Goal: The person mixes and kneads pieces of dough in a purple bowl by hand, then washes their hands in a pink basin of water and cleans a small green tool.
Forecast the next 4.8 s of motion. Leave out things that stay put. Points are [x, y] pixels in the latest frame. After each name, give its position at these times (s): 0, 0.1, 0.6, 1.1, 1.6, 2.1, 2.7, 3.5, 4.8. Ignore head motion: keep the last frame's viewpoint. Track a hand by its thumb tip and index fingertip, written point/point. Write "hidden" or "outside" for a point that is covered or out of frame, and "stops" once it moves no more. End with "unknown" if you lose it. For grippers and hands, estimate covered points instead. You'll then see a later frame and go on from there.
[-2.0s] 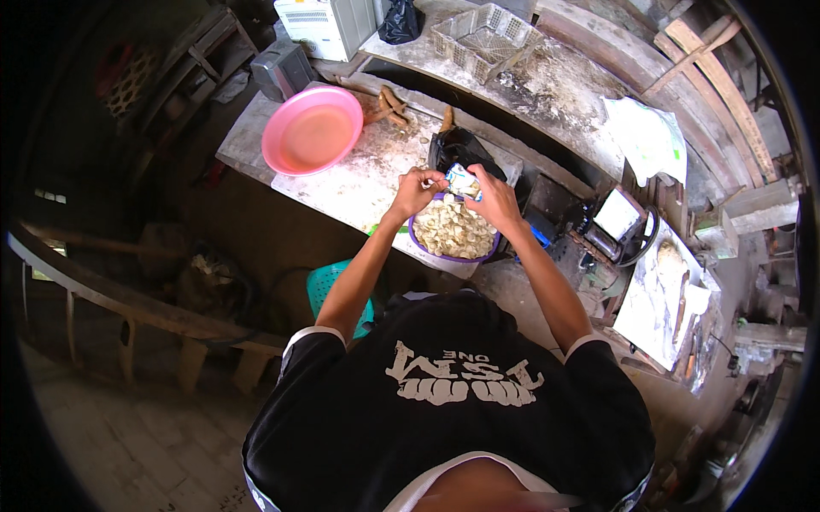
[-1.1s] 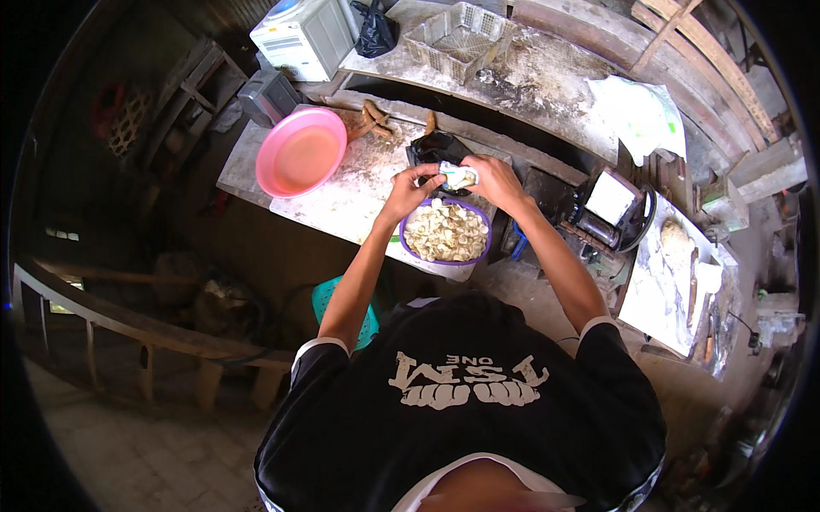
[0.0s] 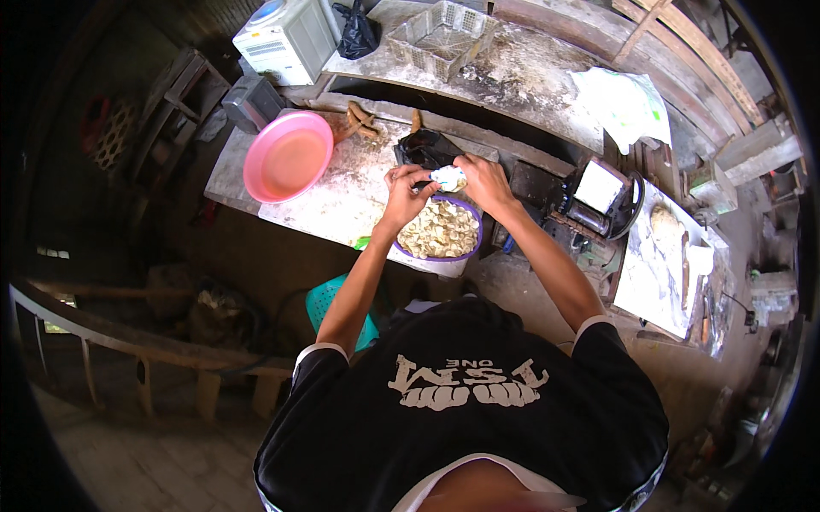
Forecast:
blue and white plastic packet: [448, 178] [450, 174] [467, 175] [459, 175] [468, 174] [484, 181] [475, 181] [458, 198] [440, 140]
left hand: [441, 193]/[435, 181] [446, 195]/[439, 178] [454, 182]/[445, 175] [440, 184]/[434, 176] [449, 187]/[448, 174] [476, 195]/[471, 178] [455, 195]/[448, 183] [435, 210]/[432, 201] [419, 153]/[418, 138]
right hand: [463, 177]/[460, 166] [464, 178]/[461, 167] [473, 195]/[468, 161] [464, 186]/[467, 167] [481, 180]/[476, 164] [488, 193]/[497, 173] [478, 190]/[490, 173] [454, 207]/[465, 195] [436, 151]/[449, 136]

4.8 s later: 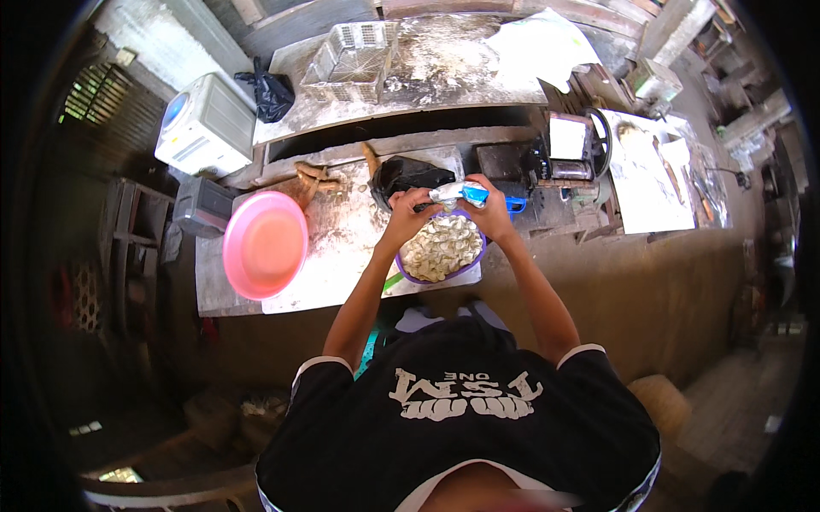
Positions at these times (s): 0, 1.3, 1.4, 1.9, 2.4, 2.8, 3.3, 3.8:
blue and white plastic packet: [459, 193] [521, 251] [521, 248] [513, 230] [505, 241] [497, 245] [492, 252] [490, 250]
left hand: [442, 214]/[434, 199] [509, 263]/[490, 254] [510, 256]/[494, 247] [486, 297]/[481, 296] [496, 314]/[492, 311] [482, 322]/[478, 318] [469, 316]/[465, 312] [469, 306]/[464, 302]
right hand: [461, 207]/[468, 187] [531, 266]/[523, 246] [530, 261]/[517, 241] [506, 234]/[503, 219] [500, 247]/[498, 233] [493, 252]/[489, 241] [487, 259]/[486, 246] [486, 257]/[483, 245]

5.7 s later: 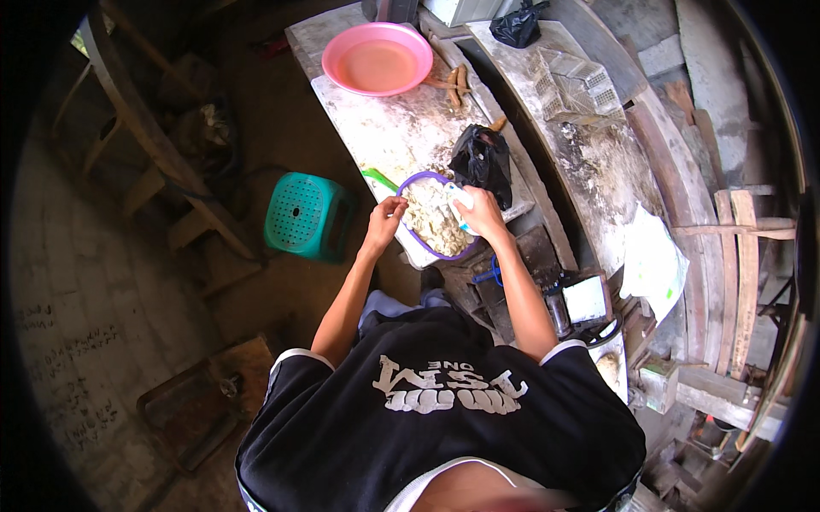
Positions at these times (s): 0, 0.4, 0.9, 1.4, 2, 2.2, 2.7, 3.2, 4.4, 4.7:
blue and white plastic packet: [460, 206] [480, 219] [471, 236] [462, 232] [454, 229] [449, 226] [461, 232] [469, 228] [456, 203] [450, 202]
left hand: [403, 208]/[405, 205] [406, 224]/[408, 221] [402, 232]/[404, 229] [369, 236]/[373, 233] [347, 224]/[352, 220] [341, 231]/[346, 227] [359, 218]/[364, 214] [412, 208]/[415, 204] [448, 266]/[448, 221] [416, 274]/[421, 239]
right hand: [454, 205]/[463, 201] [474, 227]/[484, 223] [460, 242]/[472, 230] [437, 245]/[449, 237] [415, 223]/[429, 220] [407, 222]/[420, 219] [434, 225]/[447, 224] [471, 215]/[483, 212] [464, 244]/[469, 234] [437, 261]/[445, 249]

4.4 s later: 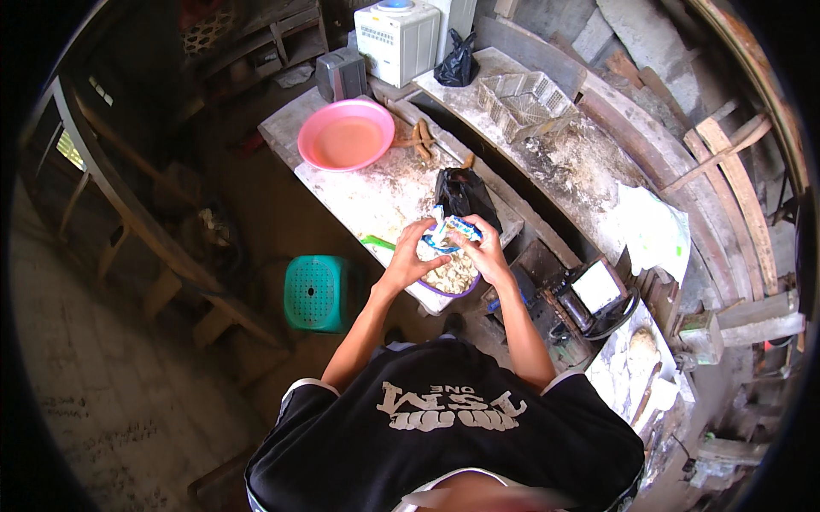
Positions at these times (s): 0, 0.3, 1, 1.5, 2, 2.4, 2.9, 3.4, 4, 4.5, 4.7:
blue and white plastic packet: [451, 233] [445, 233] [467, 207] [528, 172] [558, 158] [555, 169] [552, 178] stops
heap of pale food slices: [450, 269] [450, 269] [450, 269] [450, 269] [450, 269] [450, 269] [450, 269] [450, 269] [435, 254] [436, 267] [436, 267]
left hand: [447, 263]/[436, 228] [422, 273]/[418, 245] [473, 198]/[487, 176] [571, 129]/[572, 118] [588, 125]/[587, 121] [588, 136]/[587, 133] [583, 127]/[583, 123] [482, 166]/[486, 160] [419, 222]/[418, 203] [429, 238]/[435, 210] [426, 237]/[436, 211]
right hand: [452, 240]/[454, 232] [434, 256]/[438, 247] [495, 192]/[496, 184] [584, 133]/[586, 132] [598, 128]/[600, 129] [592, 146]/[594, 145] [594, 141]/[599, 142] [508, 174]/[514, 169] [431, 226]/[441, 213] [443, 233]/[438, 214] [444, 233]/[438, 216]

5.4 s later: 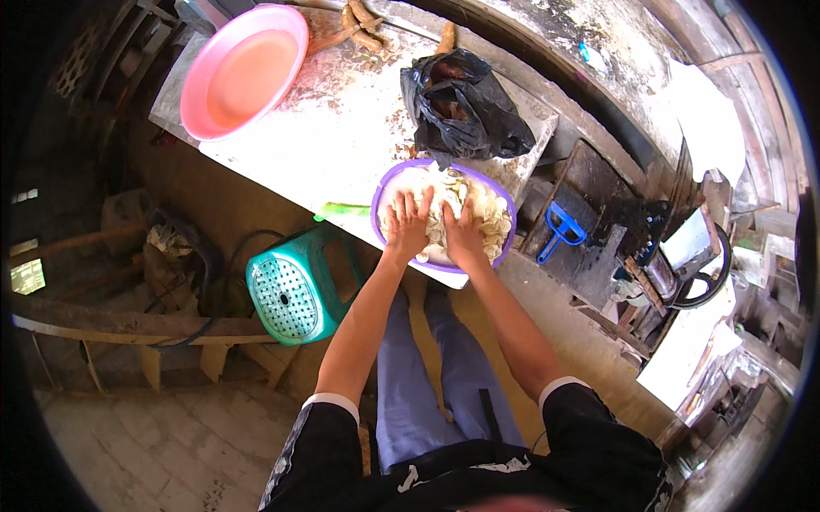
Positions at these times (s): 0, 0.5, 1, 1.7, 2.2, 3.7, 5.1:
left hand: [421, 240]/[428, 191] [442, 270]/[439, 205] [422, 234]/[435, 205] [440, 265]/[435, 200] [429, 236]/[431, 184] [429, 237]/[436, 185] [432, 228]/[439, 203]
right hand: [453, 238]/[445, 209] [457, 259]/[448, 206] [456, 239]/[450, 213] [460, 261]/[453, 215] [460, 220]/[441, 197] [457, 232]/[446, 192] [454, 233]/[462, 208]

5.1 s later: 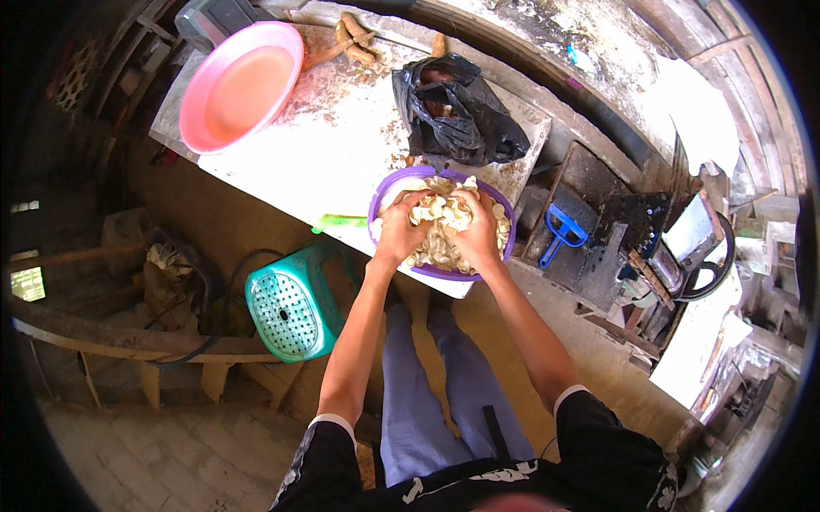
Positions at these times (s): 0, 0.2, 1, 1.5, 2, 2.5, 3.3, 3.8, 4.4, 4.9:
left hand: [426, 224]/[431, 198] [434, 233]/[434, 203] [433, 245]/[427, 187] [425, 229]/[429, 189] [432, 236]/[432, 198] [425, 267]/[422, 194] [418, 238]/[426, 199] [424, 229]/[432, 202] [420, 226]/[420, 184] [425, 229]/[417, 190]
right hand: [450, 228]/[455, 200] [449, 236]/[453, 205] [462, 229]/[453, 203] [458, 232]/[460, 203] [463, 239]/[454, 204] [473, 235]/[442, 195] [464, 222]/[445, 194] [475, 237]/[456, 203] [464, 221]/[456, 187] [465, 223]/[462, 189]

